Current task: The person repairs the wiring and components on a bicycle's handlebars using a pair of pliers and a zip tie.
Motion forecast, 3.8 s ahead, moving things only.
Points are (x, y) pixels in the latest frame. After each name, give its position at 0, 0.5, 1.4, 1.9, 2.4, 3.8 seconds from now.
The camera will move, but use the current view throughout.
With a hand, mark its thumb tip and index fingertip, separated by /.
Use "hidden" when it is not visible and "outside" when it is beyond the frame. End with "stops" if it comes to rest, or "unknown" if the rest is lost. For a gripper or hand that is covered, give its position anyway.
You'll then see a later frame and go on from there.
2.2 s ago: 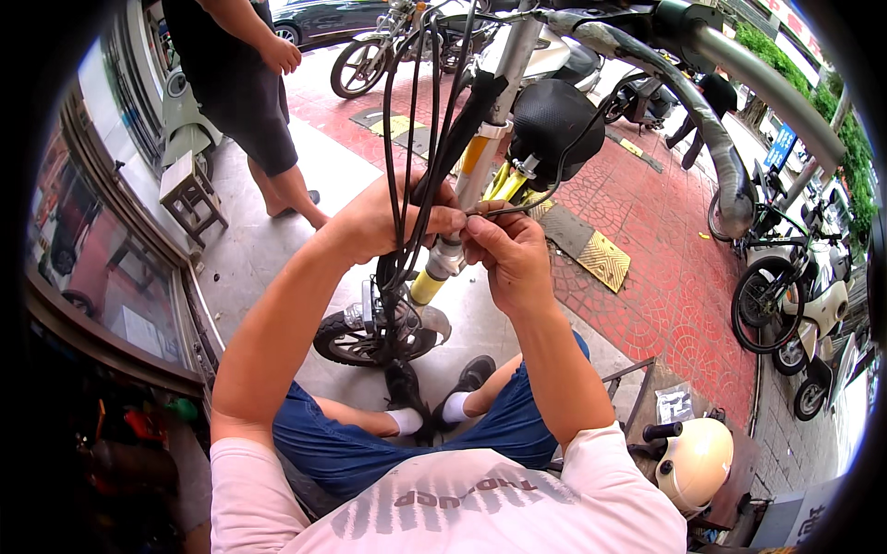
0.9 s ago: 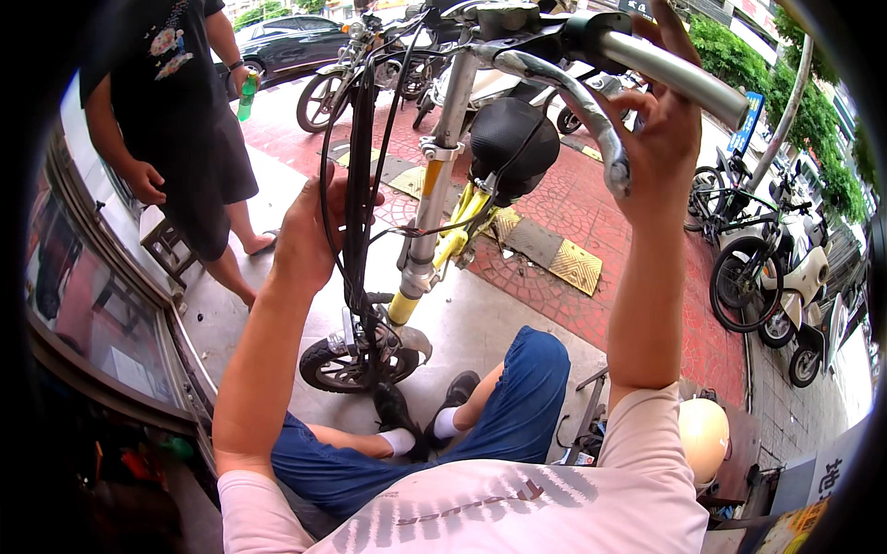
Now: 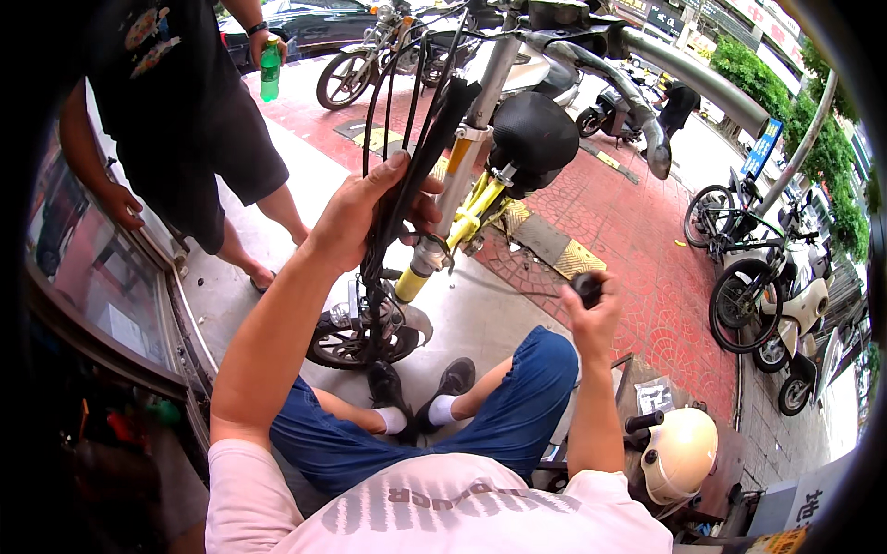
black handlebar switch with cable: (588, 289) (579, 321) (557, 390) stops
black wrapped bicycle cable bundle: (402, 194) (400, 211) (343, 210) (320, 204) (315, 213) (287, 210)
left hand: (392, 152)/(435, 188) (372, 171)/(418, 207) (317, 181)/(365, 193) (301, 172)/(337, 179) (294, 164)/(339, 180) (282, 165)/(314, 166)
right hand: (567, 290)/(588, 279) (541, 271)/(548, 255) (678, 474)/(682, 467) (594, 442)/(600, 437) (544, 457)/(545, 443) (494, 487)/(494, 492)

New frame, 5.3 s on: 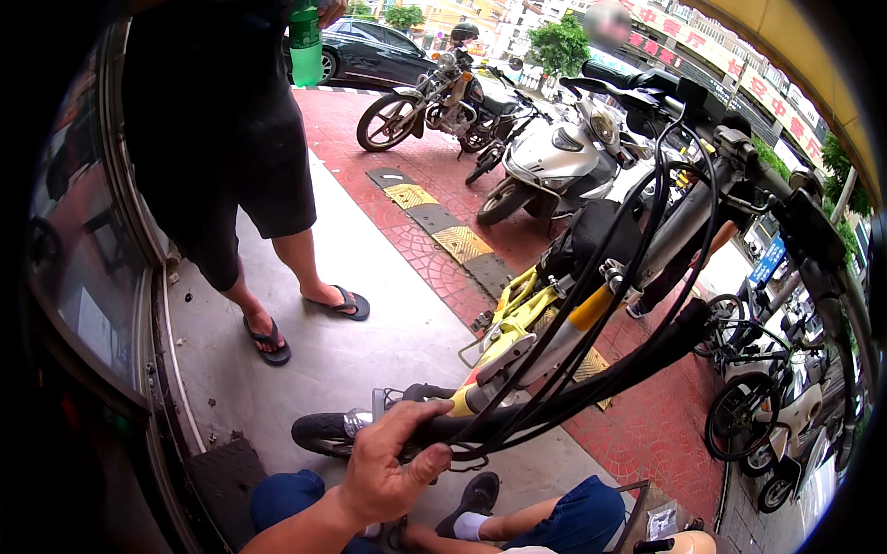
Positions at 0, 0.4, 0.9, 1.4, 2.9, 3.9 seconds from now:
black-handled scissors: hidden hidden hidden (533, 469) (590, 493) (558, 485)
black wrapped bicycle cable bundle: (464, 429) (477, 436) (479, 411) (565, 348) (507, 355) (507, 355)
left hand: (456, 452)/(446, 408) (459, 460)/(445, 414) (448, 466)/(429, 414) (558, 345)/(544, 332) (510, 481)/(521, 475) (524, 486)/(528, 477)
right hand: (416, 518)/(421, 526) (438, 507)/(441, 513) (415, 506)/(417, 512) (512, 483)/(516, 464) (557, 531)/(597, 469) (512, 522)/(559, 477)

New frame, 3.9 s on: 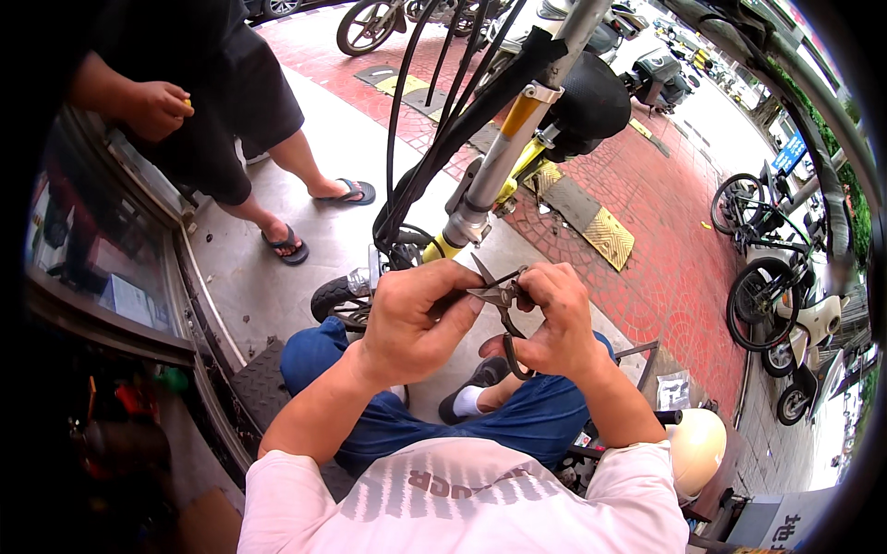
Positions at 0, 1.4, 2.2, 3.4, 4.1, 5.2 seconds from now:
black-handled scissors: (503, 298) (501, 291) (532, 286) (516, 321) (552, 293) (525, 319)
left hand: (473, 300)/(475, 290) (489, 298)/(477, 286) (482, 290)/(480, 285) (499, 295)/(475, 295) (498, 285)/(501, 285) (489, 293)/(479, 296)
right hand: (480, 352)/(525, 304) (476, 351)/(500, 287) (500, 331)/(508, 280) (492, 355)/(520, 333) (552, 303)/(541, 305) (506, 356)/(543, 334)

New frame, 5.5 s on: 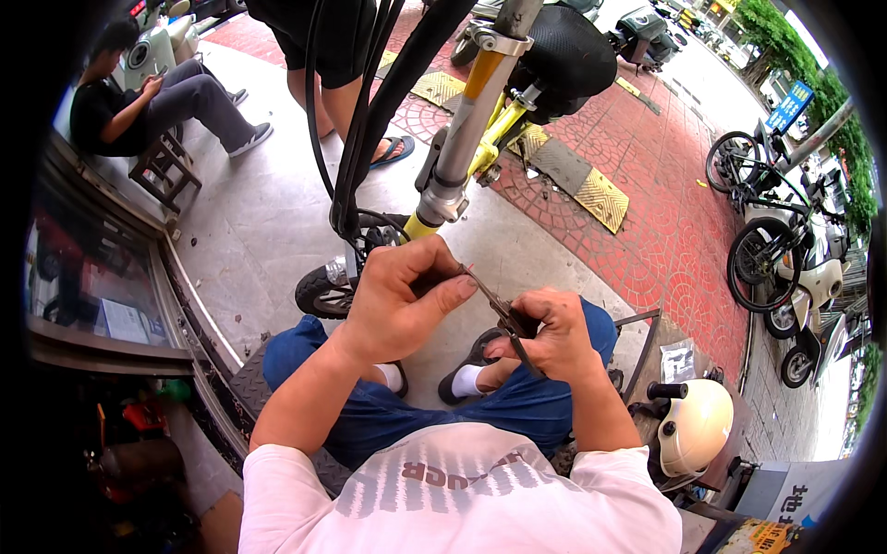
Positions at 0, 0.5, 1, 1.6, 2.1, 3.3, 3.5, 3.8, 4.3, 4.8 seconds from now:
black-handled scissors: (507, 316) (505, 306) (504, 307) (499, 311) (514, 299) (499, 299) (503, 304) stops
left hand: (467, 285)/(451, 288) (461, 284)/(450, 286) (465, 286)/(451, 287) (466, 279)/(453, 282) (459, 267)/(464, 266) (450, 271)/(454, 264) (445, 271)/(454, 259) (454, 268)/(455, 259) (454, 268)/(453, 263) (455, 268)/(450, 266)

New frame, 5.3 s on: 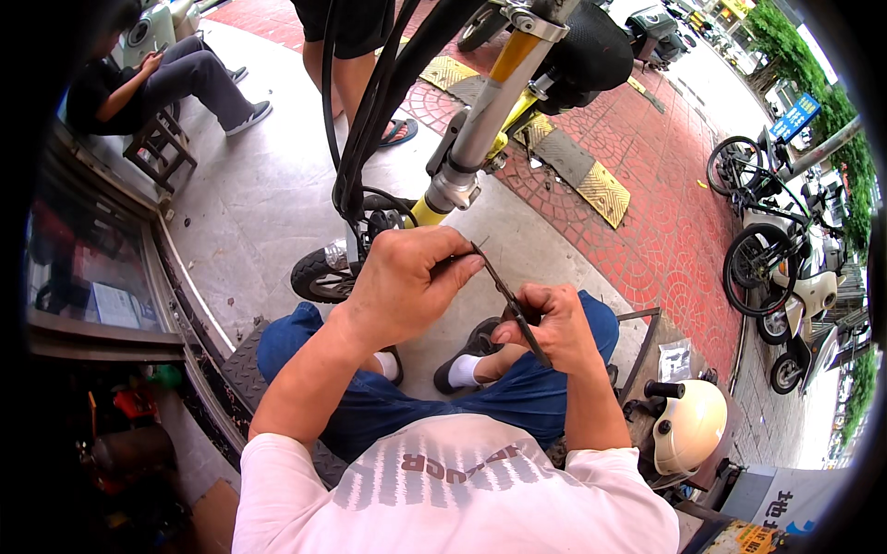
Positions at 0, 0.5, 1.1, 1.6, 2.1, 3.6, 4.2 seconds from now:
black handlebar switch with cable: hidden hidden hidden (418, 300) (418, 300) (458, 332) (452, 320)
black-handled scissors: (511, 302) (508, 303) (538, 288) (550, 295) (554, 298) (514, 287) (507, 248)
thin black electrical wire: (460, 258) (463, 263) (449, 242) (248, 231) (223, 182) (335, 319) (335, 319)
left hand: (474, 264)/(462, 262) (474, 266)/(464, 262) (448, 256)/(458, 246) (207, 198)/(218, 174) (195, 191)/(212, 156) (460, 290)/(460, 279) (428, 289)/(431, 277)
right hand: (489, 337)/(518, 325) (483, 339)/(514, 322) (514, 314)/(517, 301) (524, 325)/(534, 307) (527, 325)/(539, 309) (482, 305)/(494, 283) (478, 272)/(485, 255)

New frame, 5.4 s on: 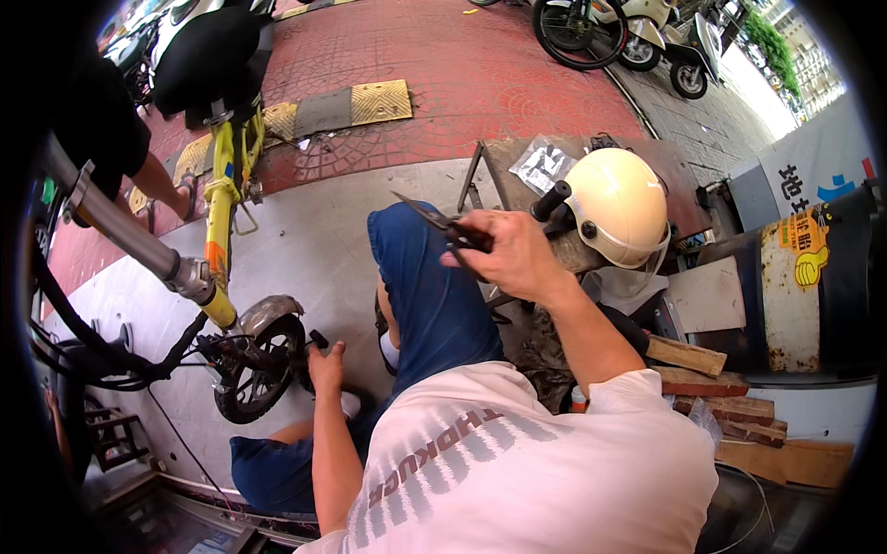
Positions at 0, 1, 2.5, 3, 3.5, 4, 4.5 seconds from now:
black-handled scissors: (455, 231) (565, 261) (565, 261) (565, 261) (565, 261) hidden hidden
black thumb throttle with cable: hidden hidden (708, 191) (694, 169) (684, 108) hidden hidden
left hand: (338, 343)/(316, 340) (334, 351)/(334, 349) (340, 332)/(338, 330) (350, 323)/(348, 319) (350, 321)/(346, 315) (351, 319)/(344, 306) unknown
right hand: (450, 263)/(462, 240) (640, 162)/(643, 165) (682, 163)/(684, 163) (697, 153)/(691, 163) unknown

